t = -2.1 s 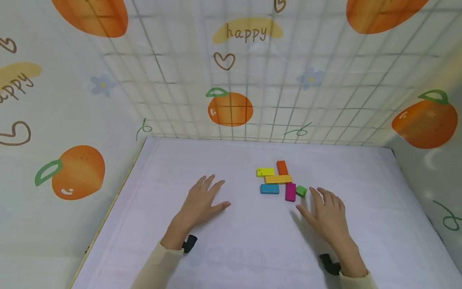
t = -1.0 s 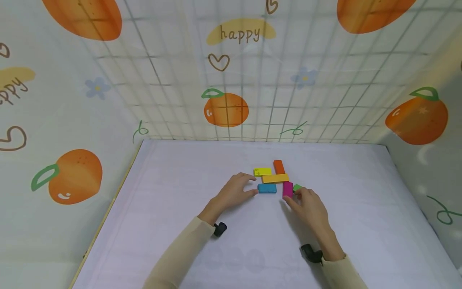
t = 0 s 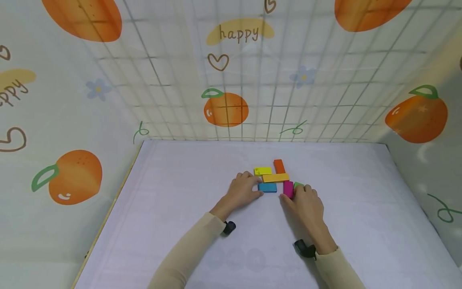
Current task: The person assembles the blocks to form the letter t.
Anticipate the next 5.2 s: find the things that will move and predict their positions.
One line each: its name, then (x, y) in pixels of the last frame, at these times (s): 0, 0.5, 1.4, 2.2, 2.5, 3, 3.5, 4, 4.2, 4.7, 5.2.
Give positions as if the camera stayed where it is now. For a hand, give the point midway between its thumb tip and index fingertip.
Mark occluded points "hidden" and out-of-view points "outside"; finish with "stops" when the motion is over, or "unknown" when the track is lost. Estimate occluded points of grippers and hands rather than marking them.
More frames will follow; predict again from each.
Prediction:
blue block: (267, 188) (267, 188) (260, 190) (243, 191) (235, 190) (224, 191) (221, 192) stops
magenta block: (288, 189) (289, 189) (289, 190) (281, 190) (278, 189) (273, 189) (268, 189) (266, 189) (264, 189) (261, 190) (253, 190)
left hand: (261, 188) (261, 189) (253, 191) (236, 191) (229, 191) (218, 190) (215, 191) stops
right hand: (287, 196) (290, 197) (293, 195) (285, 194) (282, 193) (277, 192) (272, 192) (269, 192) (268, 192) (265, 192) (256, 192)

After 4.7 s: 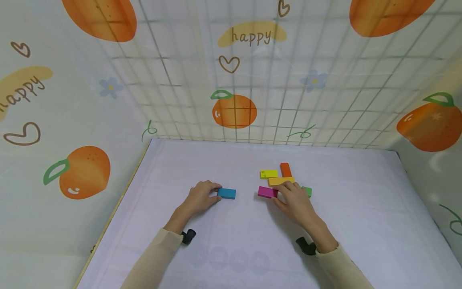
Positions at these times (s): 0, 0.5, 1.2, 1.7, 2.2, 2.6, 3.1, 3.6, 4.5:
magenta block: (268, 193) (259, 192) (249, 195) (245, 195) stops
right hand: (271, 195) (262, 194) (251, 196) (248, 196) (246, 197) (246, 197) (247, 195) (261, 192) (278, 187)

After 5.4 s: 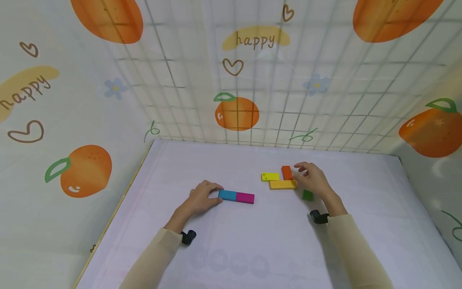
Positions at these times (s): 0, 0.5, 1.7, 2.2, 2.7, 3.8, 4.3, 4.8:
red-orange block: (287, 173) (287, 173) (286, 170) (287, 169) (288, 168) (265, 174) (254, 174) (246, 176)
right hand: (291, 171) (291, 172) (286, 171) (286, 172) (287, 170) (264, 176) (254, 177) (246, 178)

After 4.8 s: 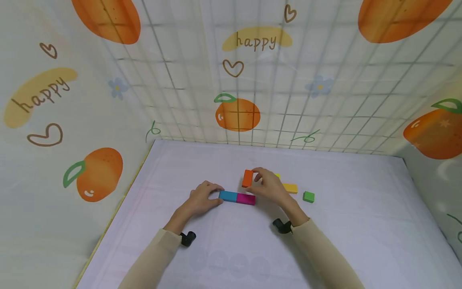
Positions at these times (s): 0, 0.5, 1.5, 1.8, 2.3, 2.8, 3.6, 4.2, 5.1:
red-orange block: (247, 178) (242, 182) (239, 186) stops
long amber block: (289, 188) (289, 188) (289, 188) (289, 188) (289, 188) (289, 188) (289, 188) (289, 188) (282, 198)
right hand: (247, 180) (242, 184) (240, 188) (239, 187) (240, 187) (243, 187) (266, 187) (280, 184) (280, 191)

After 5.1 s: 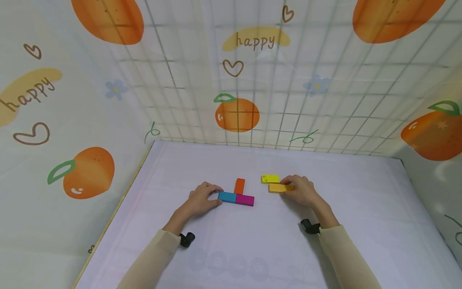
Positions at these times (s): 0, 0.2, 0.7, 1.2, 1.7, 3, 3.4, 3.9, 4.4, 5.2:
long amber block: (282, 188) (281, 188) (280, 190) (276, 193) (271, 198) (254, 211) (248, 215) (245, 218) (244, 223) (235, 223)
right hand: (280, 189) (279, 189) (278, 190) (273, 195) (268, 199) (251, 213) (247, 217) (243, 221) (249, 229) (238, 236)

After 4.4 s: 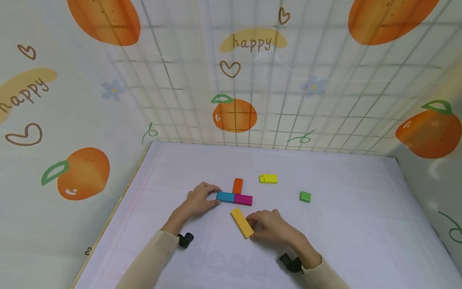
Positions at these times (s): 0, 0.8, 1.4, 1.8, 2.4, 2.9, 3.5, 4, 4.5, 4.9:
long amber block: (243, 222) (234, 223) (230, 218) stops
right hand: (247, 229) (237, 236) (231, 232) (230, 231) (231, 230) (231, 230) (244, 220) (266, 210) (297, 199) (306, 195)

